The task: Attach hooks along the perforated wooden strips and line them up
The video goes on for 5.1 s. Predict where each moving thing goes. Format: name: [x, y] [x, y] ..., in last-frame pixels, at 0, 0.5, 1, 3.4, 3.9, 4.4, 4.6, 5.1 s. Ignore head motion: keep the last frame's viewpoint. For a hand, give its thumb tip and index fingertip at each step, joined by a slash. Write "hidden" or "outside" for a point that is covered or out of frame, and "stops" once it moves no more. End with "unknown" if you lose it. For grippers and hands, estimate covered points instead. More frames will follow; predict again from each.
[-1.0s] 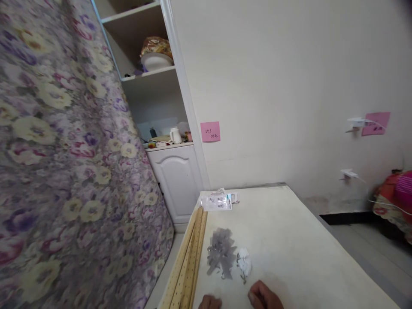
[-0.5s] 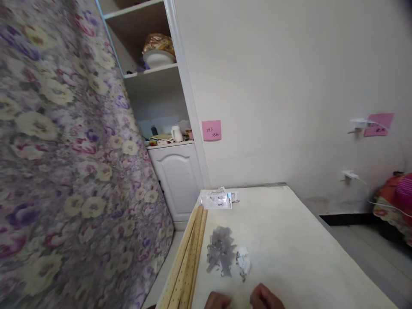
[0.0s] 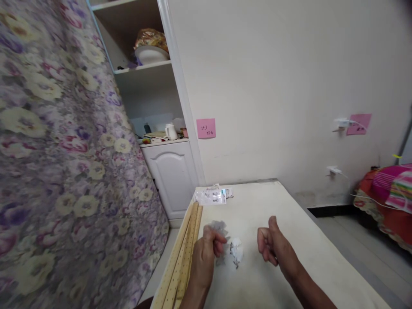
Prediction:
perforated wooden strip: [187, 254] [187, 254] [187, 254] [257, 257] [272, 286] [269, 284] stops
left hand: [207, 227]/[226, 244] [206, 216]/[223, 237] [209, 219]/[224, 238] unknown
right hand: [270, 217]/[262, 251] [271, 208]/[264, 240] [269, 212]/[264, 244] [275, 290]/[265, 261] [285, 297]/[264, 281] [277, 295]/[260, 277] [275, 294]/[261, 280] [276, 294]/[263, 284]

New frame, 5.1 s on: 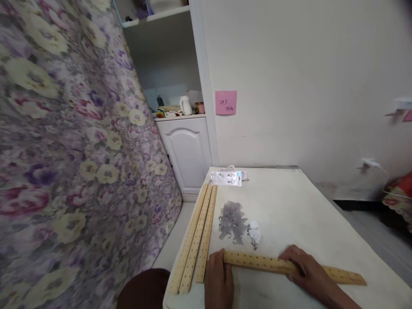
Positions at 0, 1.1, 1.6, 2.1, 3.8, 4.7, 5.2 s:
perforated wooden strip: [290, 267] [224, 240] [205, 238] [203, 241] [212, 222] [272, 252] [292, 266]
right hand: [297, 277]/[282, 266] [215, 223]/[223, 226] [201, 233]/[202, 227] [221, 263]/[214, 260] [242, 262]/[237, 246] [296, 265]/[276, 247] [316, 276]/[294, 261]

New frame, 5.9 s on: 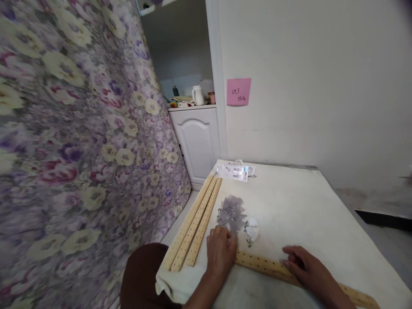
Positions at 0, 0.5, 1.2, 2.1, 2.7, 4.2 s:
perforated wooden strip: [288, 273] [288, 273] [288, 273] [288, 273] [288, 273] [275, 281]
clear adhesive hook: hidden [220, 229] [257, 252] [248, 256] [244, 262] [272, 273]
left hand: [230, 237]/[231, 241] [221, 230]/[221, 238] [247, 266]/[254, 263] [242, 248]/[241, 244] [241, 248]/[241, 262] [219, 257]/[228, 249]
right hand: [287, 260]/[283, 253] [288, 258]/[284, 251] [272, 241]/[264, 245] [255, 257]/[254, 253] [251, 257]/[251, 261] [275, 261]/[274, 265]

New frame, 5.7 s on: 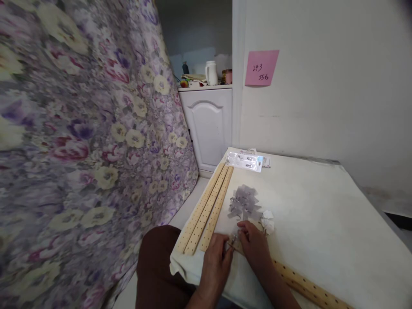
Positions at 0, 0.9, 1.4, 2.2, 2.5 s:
perforated wooden strip: [283, 274] [285, 274] [286, 273] [275, 267] [277, 267]
white adhesive hook: hidden [267, 223] [267, 223] [258, 221] [263, 225]
right hand: [243, 232]/[238, 226] [241, 240]/[237, 227] [242, 238]/[240, 228] [258, 216]/[260, 224] [268, 216]/[271, 222]

